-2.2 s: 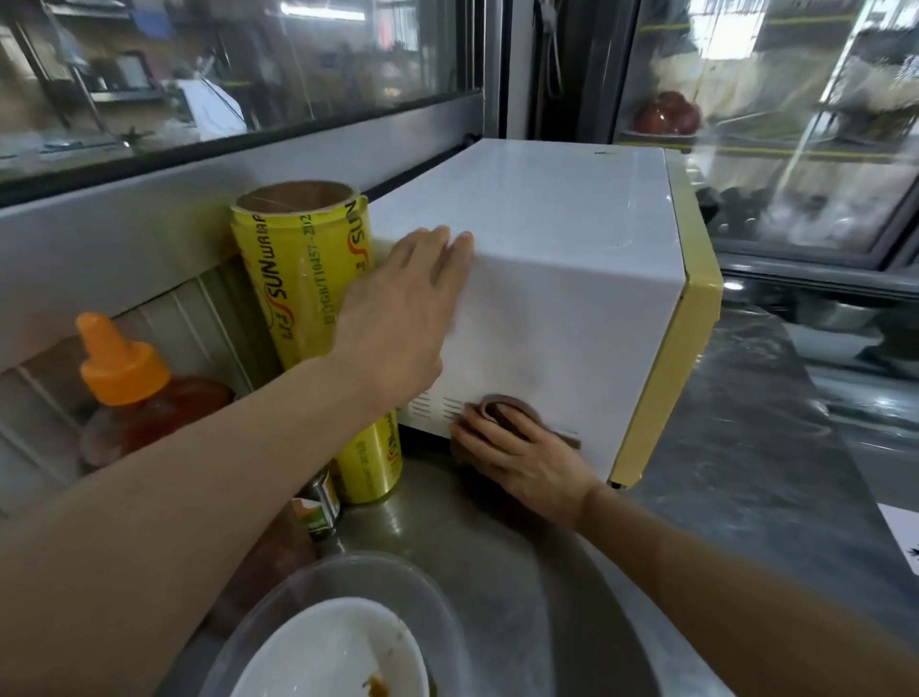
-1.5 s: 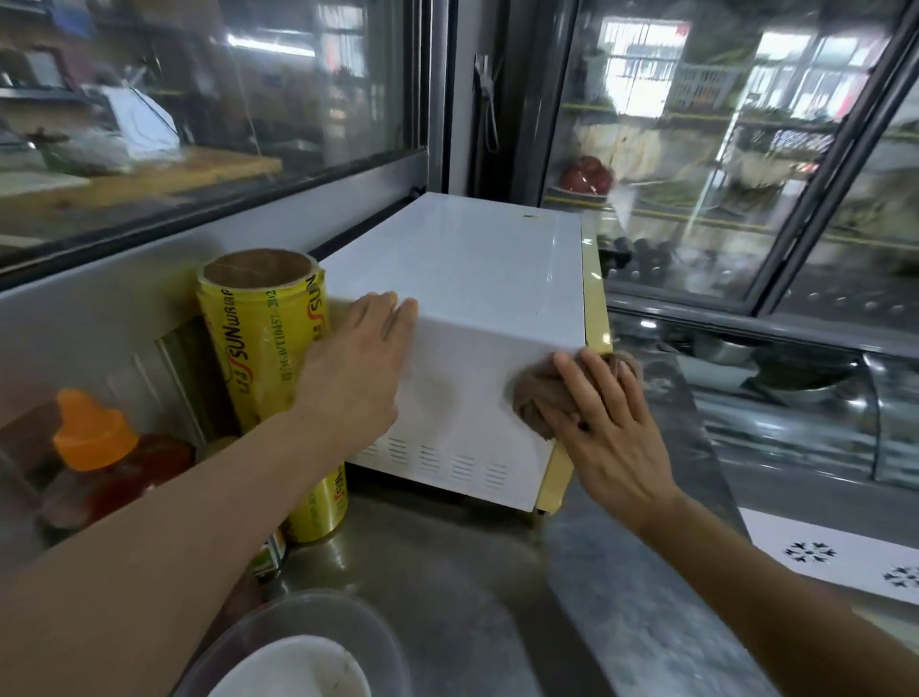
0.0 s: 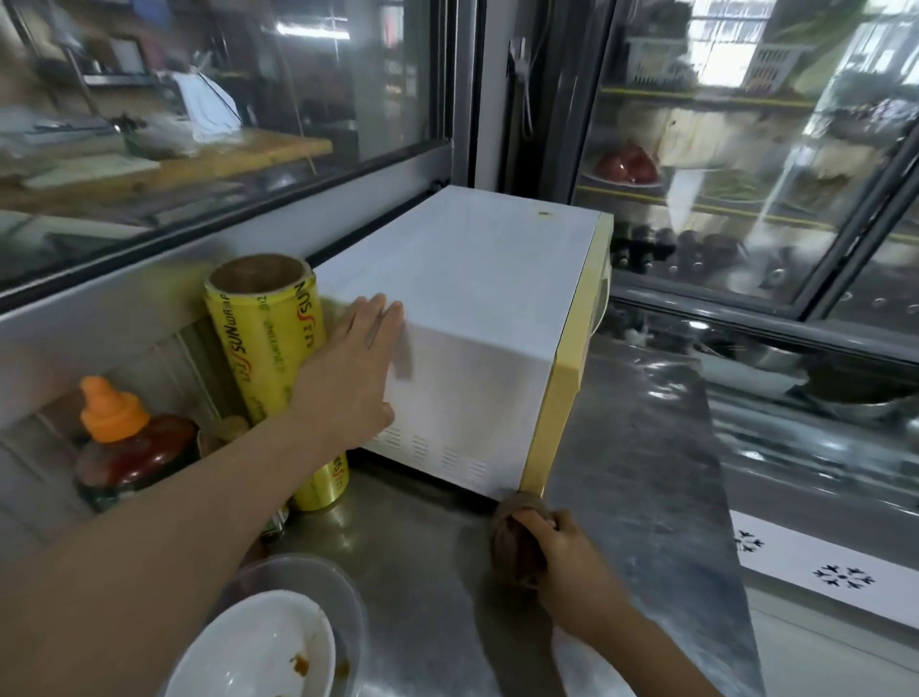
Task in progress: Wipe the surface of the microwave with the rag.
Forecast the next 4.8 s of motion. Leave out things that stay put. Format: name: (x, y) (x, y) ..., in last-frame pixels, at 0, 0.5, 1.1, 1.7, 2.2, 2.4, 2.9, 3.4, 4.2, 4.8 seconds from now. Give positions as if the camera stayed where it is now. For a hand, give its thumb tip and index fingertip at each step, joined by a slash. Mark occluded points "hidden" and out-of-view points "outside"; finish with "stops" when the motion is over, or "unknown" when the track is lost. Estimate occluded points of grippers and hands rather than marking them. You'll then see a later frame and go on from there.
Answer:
brown rag: (517, 539) (553, 529) outside hidden hidden hidden outside outside outside outside
left hand: (394, 401)/(393, 292) (514, 564)/(474, 481) outside unknown
right hand: (538, 563)/(509, 504) (557, 578)/(557, 495) outside unknown

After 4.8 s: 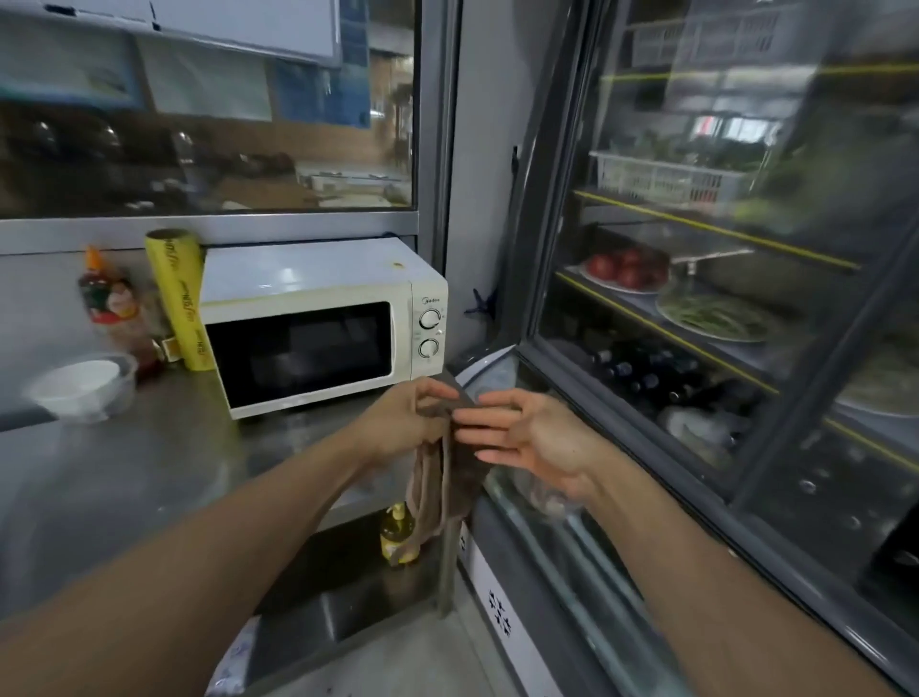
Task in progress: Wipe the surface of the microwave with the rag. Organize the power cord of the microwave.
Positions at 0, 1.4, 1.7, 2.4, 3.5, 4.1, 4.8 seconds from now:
brown rag: (442, 467) (440, 504) (435, 561) (420, 600) (408, 590) (429, 565) (429, 565)
left hand: (440, 432)/(458, 401) (431, 520)/(413, 511) (399, 566)/(398, 566) (406, 611)/(394, 600) (401, 606)/(393, 591) (419, 595)/(397, 575) (479, 495)/(460, 473)
right hand: (494, 442)/(472, 402) (454, 499)/(435, 473) (452, 552)/(443, 532) (437, 593)/(435, 569) (419, 608)/(421, 574) (440, 584)/(443, 550) (500, 498)/(500, 459)

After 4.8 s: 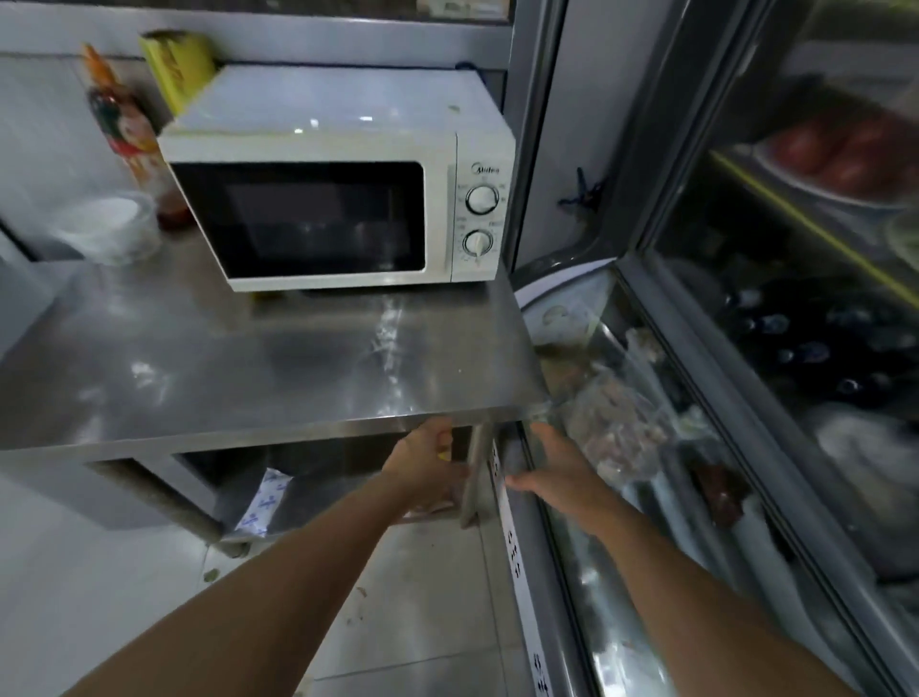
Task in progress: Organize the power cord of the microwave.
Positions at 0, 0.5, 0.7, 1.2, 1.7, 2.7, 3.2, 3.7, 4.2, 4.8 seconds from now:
black power cord: (468, 66) (468, 66) (468, 66) (468, 66) (468, 66) (468, 66) (489, 133) (497, 141) (551, 102) (576, 51)
left hand: (471, 468)/(459, 428) (494, 329)/(471, 274) (490, 282)/(467, 226) (469, 179)/(454, 138) (456, 112)/(448, 73) (496, 86)/(493, 56) (480, 82)/(476, 59) (483, 81)/(482, 59) (522, 73)/(526, 42) (554, 61)/(555, 61)
right hand: (501, 480)/(525, 422) (552, 342)/(580, 279) (555, 301)/(589, 234) (525, 220)/(565, 170) (493, 166)/(539, 128) (507, 149)/(526, 136) (479, 165)/(489, 154) (486, 181)/(492, 169) (551, 143)/(552, 121) (573, 80)/(577, 50)

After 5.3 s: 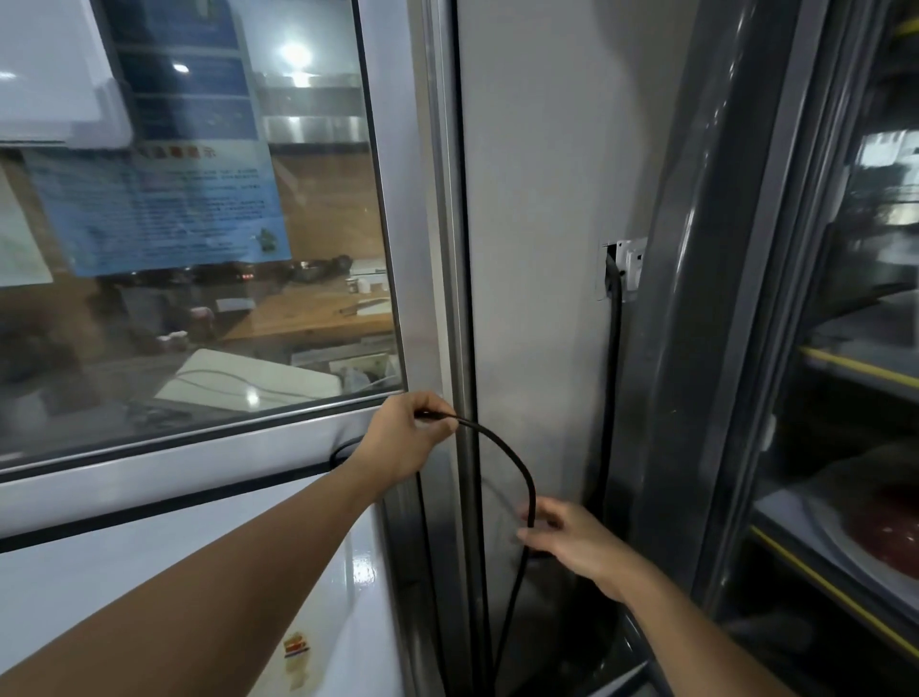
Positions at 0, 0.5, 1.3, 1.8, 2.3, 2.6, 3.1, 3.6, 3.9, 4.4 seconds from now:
black power cord: (526, 477) hidden hidden hidden hidden hidden (660, 85) (600, 176) (488, 195) (319, 343)
left hand: (453, 419)/(454, 420) (506, 399)/(507, 373) (431, 306)/(434, 317) (542, 483)/(512, 398) (637, 571)/(627, 540) (568, 471)/(549, 477) (440, 379)/(406, 344) (438, 372)/(435, 374) (415, 374)/(419, 374) (431, 384)/(429, 383)
right hand: (511, 529)/(507, 509) (561, 441)/(559, 459) (599, 416)/(589, 430) (675, 307)/(656, 320) (640, 170)/(612, 190) (667, 152)/(646, 171) (667, 238)/(644, 235) (658, 280)/(645, 278) (598, 338)/(612, 297) (457, 346)/(465, 347)

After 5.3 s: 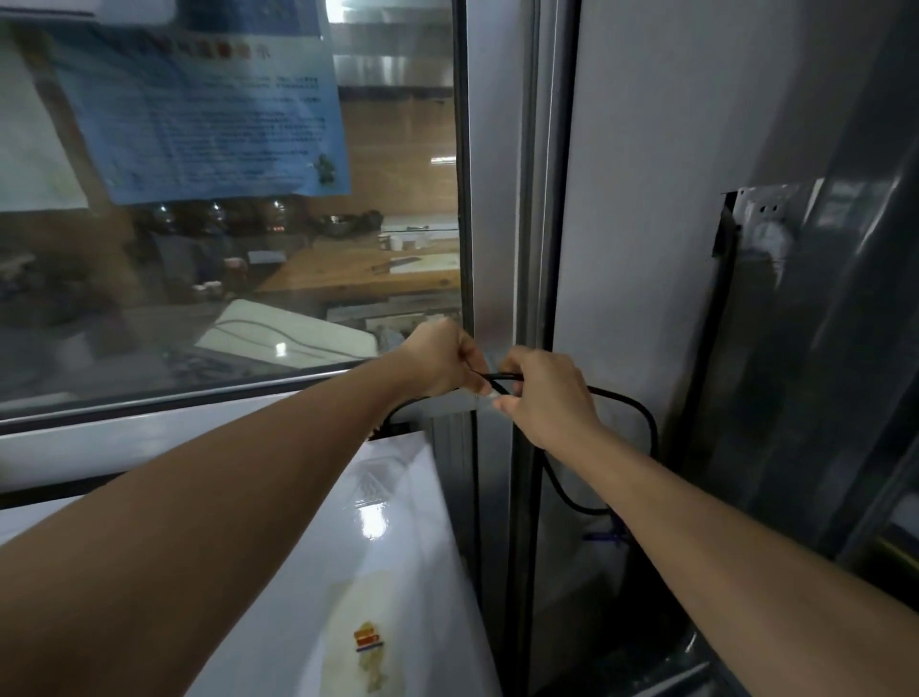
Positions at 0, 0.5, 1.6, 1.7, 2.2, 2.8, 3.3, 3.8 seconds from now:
black power cord: (505, 379) (499, 386) (472, 418) (471, 418) (458, 435) (444, 434) (458, 446) (453, 437)
left hand: (487, 389)/(486, 378) (433, 410)/(436, 401) (399, 405)/(394, 395) (400, 409)/(400, 396) (378, 416)/(395, 400) (369, 424)/(384, 407) (370, 419)/(386, 404) (362, 421)/(376, 402)
right hand: (491, 394)/(499, 364) (508, 393)/(502, 390) (471, 441)/(471, 443) (466, 441)/(466, 449) (447, 460)/(458, 471) (455, 486)/(437, 472) (452, 477)/(464, 457) (453, 459)/(465, 433)

